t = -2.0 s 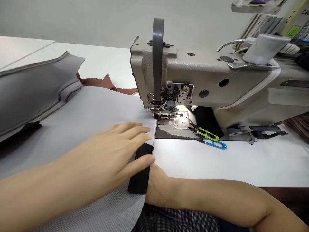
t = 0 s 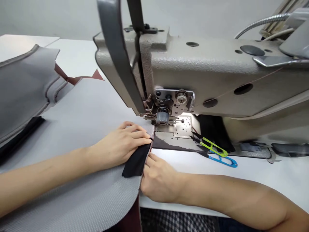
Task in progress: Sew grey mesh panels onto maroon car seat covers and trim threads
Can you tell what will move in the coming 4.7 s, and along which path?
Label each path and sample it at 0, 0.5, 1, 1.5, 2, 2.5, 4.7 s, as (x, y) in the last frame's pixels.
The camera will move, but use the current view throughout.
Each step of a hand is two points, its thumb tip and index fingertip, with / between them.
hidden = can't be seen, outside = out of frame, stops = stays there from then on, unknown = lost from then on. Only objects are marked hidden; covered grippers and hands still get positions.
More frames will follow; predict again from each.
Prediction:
maroon car seat cover with grey mesh panels: (77, 132) (68, 134) (63, 140) (58, 144) (54, 145) (49, 144) (70, 138)
left hand: (143, 146)/(152, 146) (146, 137)/(153, 134) (150, 144)/(154, 135) (150, 143)/(153, 135) (150, 142)/(153, 134) (149, 141)/(154, 133) (148, 145)/(149, 140)
right hand: (140, 176)/(139, 176) (141, 166)/(139, 165) (136, 175)/(131, 175) (137, 172)/(130, 172) (135, 170)/(128, 167) (136, 171)/(130, 171) (164, 139)/(150, 138)

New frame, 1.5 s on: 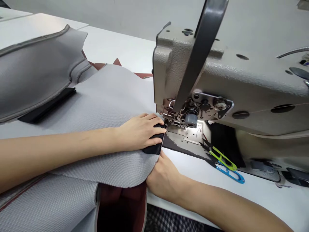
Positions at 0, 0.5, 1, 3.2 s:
maroon car seat cover with grey mesh panels: (82, 122) (79, 122) (75, 121) (96, 120)
right hand: (144, 166)/(137, 164) (142, 163)/(136, 159) (144, 165)/(138, 163) (175, 140)/(161, 136)

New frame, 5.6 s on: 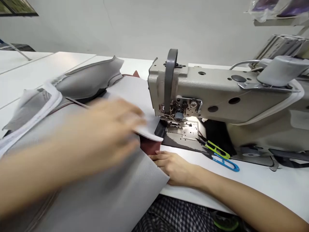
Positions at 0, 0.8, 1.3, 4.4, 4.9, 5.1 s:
maroon car seat cover with grey mesh panels: (82, 148) (108, 132) (107, 132) (98, 139) (106, 118) (107, 123)
right hand: (157, 178)/(148, 176) (159, 178)/(148, 172) (162, 179)/(151, 172) (154, 174)/(150, 165) (153, 172)/(149, 159) (155, 173)/(150, 159)

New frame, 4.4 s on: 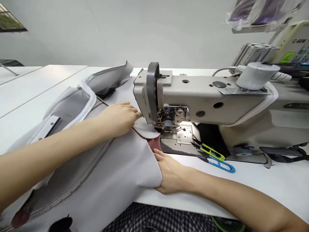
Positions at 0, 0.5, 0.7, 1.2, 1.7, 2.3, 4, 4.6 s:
maroon car seat cover with grey mesh panels: (87, 155) (96, 131) (97, 136) (100, 133) (99, 136) (99, 136) (74, 134) (83, 126)
left hand: (132, 119)/(138, 119) (141, 134)/(145, 135) (145, 140)/(151, 139) (153, 141)/(152, 142) (151, 138)/(154, 140) (153, 141)/(155, 143) unknown
right hand: (150, 185)/(146, 175) (150, 182)/(144, 169) (152, 183)/(146, 168) (153, 180)/(145, 165) (154, 170)/(145, 156) (153, 165)/(144, 153) (110, 221)/(116, 211) (127, 214)/(125, 180)

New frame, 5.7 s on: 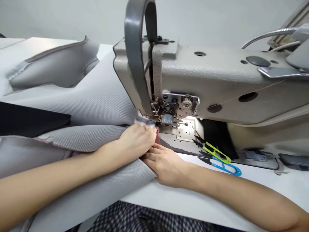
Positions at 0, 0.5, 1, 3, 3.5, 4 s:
maroon car seat cover with grey mesh panels: (77, 126) (79, 128) (79, 127) (41, 126) (61, 120) hidden
right hand: (147, 170)/(140, 164) (145, 174)/(137, 156) (147, 161)/(139, 157) (39, 215)/(44, 208) outside/(79, 203) unknown

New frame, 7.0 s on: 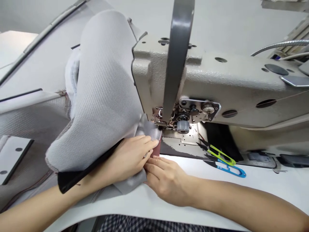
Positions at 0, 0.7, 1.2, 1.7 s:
maroon car seat cover with grey mesh panels: (82, 113) (83, 106) (83, 101) (56, 116)
left hand: (152, 149)/(155, 151) (155, 142)/(157, 147) (159, 135)/(155, 140) (65, 84)/(57, 91)
right hand: (148, 176)/(147, 175) (150, 158)/(151, 161) (149, 148)/(150, 150) (144, 166)/(137, 137)

